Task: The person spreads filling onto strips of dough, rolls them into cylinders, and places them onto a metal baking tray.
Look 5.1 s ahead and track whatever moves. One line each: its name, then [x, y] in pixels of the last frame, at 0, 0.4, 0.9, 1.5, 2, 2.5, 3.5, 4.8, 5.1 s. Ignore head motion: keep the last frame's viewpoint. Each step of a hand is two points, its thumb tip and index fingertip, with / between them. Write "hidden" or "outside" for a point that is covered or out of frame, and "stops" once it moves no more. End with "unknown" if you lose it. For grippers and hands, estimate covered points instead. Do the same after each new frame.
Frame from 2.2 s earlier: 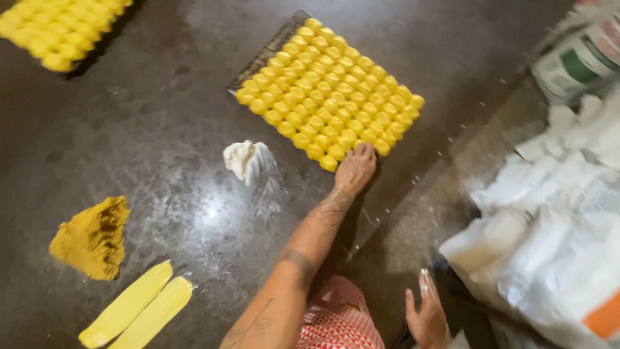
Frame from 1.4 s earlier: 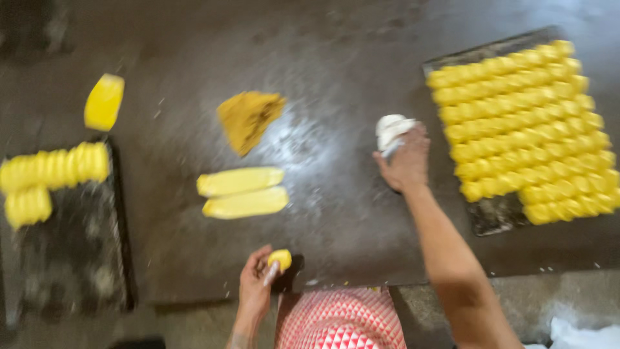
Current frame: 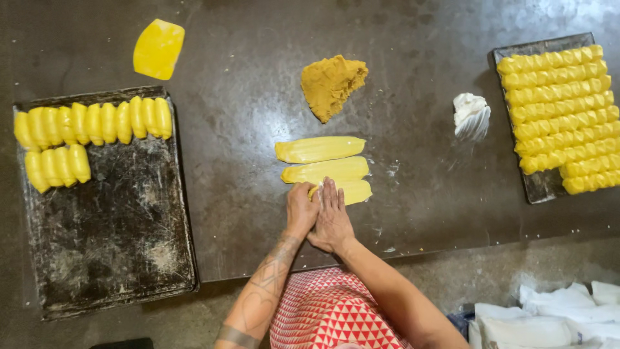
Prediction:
yellow dough piece: [341, 193] [339, 201] [294, 192] stops
yellow dough piece: [573, 185] [573, 185] [573, 185] [573, 185] [545, 180] [404, 208] [321, 218] [315, 224] [314, 216]
left hand: [321, 192]/[317, 184] [307, 203]/[304, 199] [273, 206]/[272, 206] [453, 201]/[467, 191] [534, 193]/[534, 191] [387, 209]/[387, 203] [321, 217]/[318, 208] [295, 233]/[294, 227] [275, 219]/[271, 212]
right hand: [311, 234]/[325, 192] [305, 235]/[314, 195] [360, 211]/[372, 184] [463, 289]/[476, 284] [474, 306]/[484, 300] [424, 168]/[450, 145] [361, 247]/[370, 213] [311, 247]/[337, 205] [270, 264]/[283, 217]

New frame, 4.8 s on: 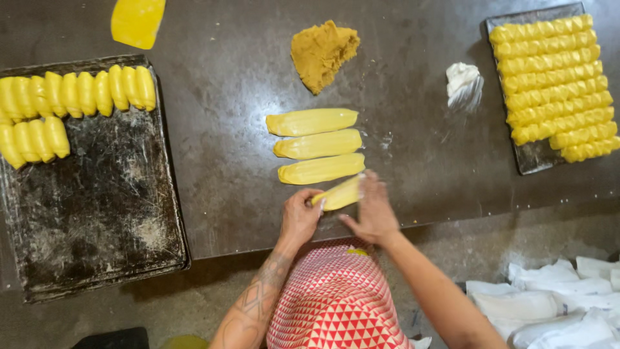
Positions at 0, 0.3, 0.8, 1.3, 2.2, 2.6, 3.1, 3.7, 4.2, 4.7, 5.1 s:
yellow dough piece: [339, 195] [338, 187] [309, 184] stops
yellow dough piece: [558, 142] [558, 142] [558, 142] [558, 142] [337, 189] [313, 218] [337, 204] [329, 195] [327, 205] [324, 211] [324, 211]
left hand: [321, 202]/[319, 196] [302, 187]/[297, 180] [291, 185]/[287, 178] [519, 173]/[546, 168] [341, 188]/[331, 179] [312, 217]/[305, 208] [335, 202]/[333, 197] [329, 198]/[324, 191] [318, 205]/[315, 200] [309, 216]/[305, 211] [287, 215]/[284, 209]
right hand: [336, 217]/[362, 175] [294, 233]/[307, 187] [433, 224]/[448, 207] [450, 286]/[455, 289] [434, 111]/[465, 90] [429, 115]/[456, 98] [357, 239]/[368, 202] [322, 238]/[343, 196] [318, 238]/[337, 194] [323, 237]/[340, 193] [294, 248]/[307, 204]

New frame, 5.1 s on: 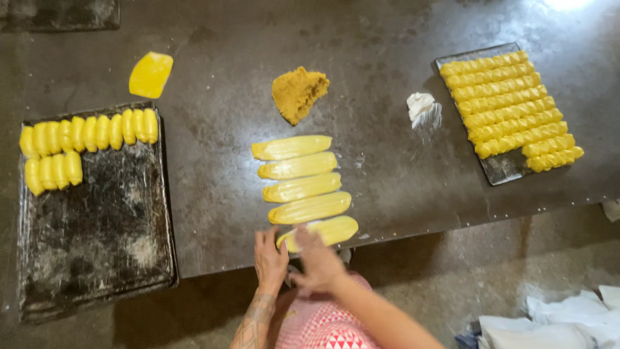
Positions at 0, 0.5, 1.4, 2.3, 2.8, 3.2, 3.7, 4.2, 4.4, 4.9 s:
left hand: [284, 239]/[281, 234] [252, 233]/[253, 227] [212, 198]/[198, 188] [209, 195]/[194, 184] [207, 196]/[191, 187] [206, 196]/[190, 187] [212, 200]/[196, 189] [212, 201]/[197, 191] [211, 201]/[196, 192] [211, 192]/[195, 184]
right hand: [293, 272]/[302, 227] [360, 225]/[361, 209] [306, 98]/[309, 75] [315, 105]/[315, 103] [278, 169]/[268, 157] [272, 168]/[270, 159] [310, 108]/[305, 93] [319, 114]/[313, 111] [317, 120]/[315, 117] [282, 176]/[274, 167]

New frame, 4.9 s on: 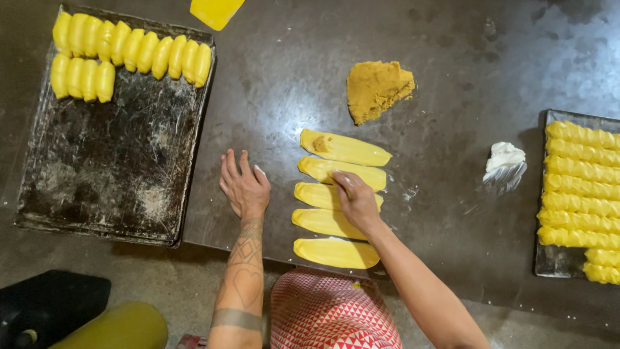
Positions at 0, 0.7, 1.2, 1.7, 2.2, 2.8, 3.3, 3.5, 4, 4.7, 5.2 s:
right hand: [338, 186]/[334, 174] [383, 138]/[384, 126] [397, 121]/[392, 111] [387, 184]/[385, 170] [343, 227]/[337, 200] [379, 178]/[378, 169] [388, 123]/[389, 109] [394, 132]/[388, 117] [392, 196]/[386, 187] [326, 238]/[325, 212] [382, 150]/[385, 135]

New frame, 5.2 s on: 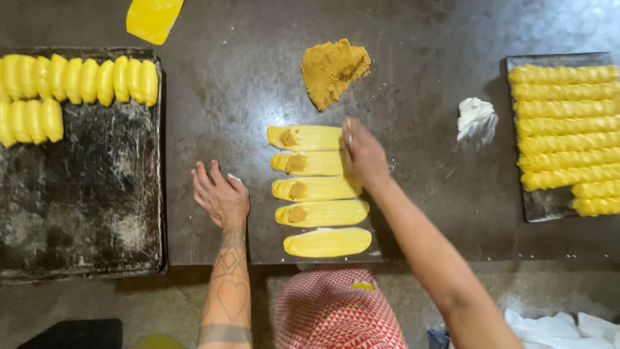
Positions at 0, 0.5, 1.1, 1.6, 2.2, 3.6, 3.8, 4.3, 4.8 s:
yellow dough piece: [327, 242] [327, 242] [327, 242] [327, 242] [327, 242] [345, 237] [347, 238] [365, 231] [356, 246]
left hand: [230, 176]/[212, 162] [227, 179]/[209, 165] [221, 177]/[204, 164] [222, 174]/[204, 160] [227, 172]/[209, 156] [326, 219]/[290, 220] [333, 223]/[307, 214] [369, 223]/[341, 211] [351, 236]/[337, 222]
right hand: [345, 142]/[345, 126] [342, 116]/[334, 108] [315, 256]/[300, 243] [333, 234]/[331, 239] [309, 256]/[302, 229] [448, 251]/[445, 239] [448, 247]/[446, 235] [445, 238]/[441, 227] [430, 230]/[428, 220]

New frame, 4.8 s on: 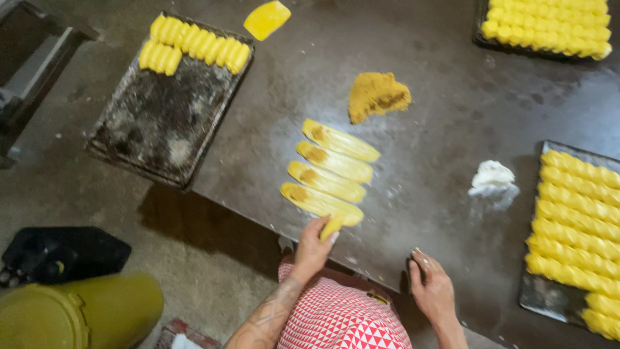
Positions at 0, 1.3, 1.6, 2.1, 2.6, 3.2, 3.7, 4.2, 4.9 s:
yellow dough piece: [321, 203] [321, 203] [321, 203] [314, 192] [315, 193] [318, 189] [339, 187] [323, 180] [191, 57]
yellow dough piece: [332, 226] [183, 40] [183, 40] [183, 40] [183, 40] [183, 40] [183, 40] [183, 40] hidden
left hand: [337, 233]/[331, 217] [219, 85]/[193, 68] [307, 188]/[285, 167] [291, 174]/[268, 159] [303, 177]/[273, 162] [319, 181]/[294, 164] [347, 198]/[327, 177] [328, 189]/[322, 168] [201, 71]/[178, 44]
right hand: [413, 263]/[415, 254] [371, 232]/[378, 224] [395, 246]/[400, 237] [434, 263]/[436, 253] [439, 263]/[439, 253] [442, 266]/[443, 255] [440, 262]/[442, 251] [412, 241]/[415, 232] [354, 206]/[363, 201]

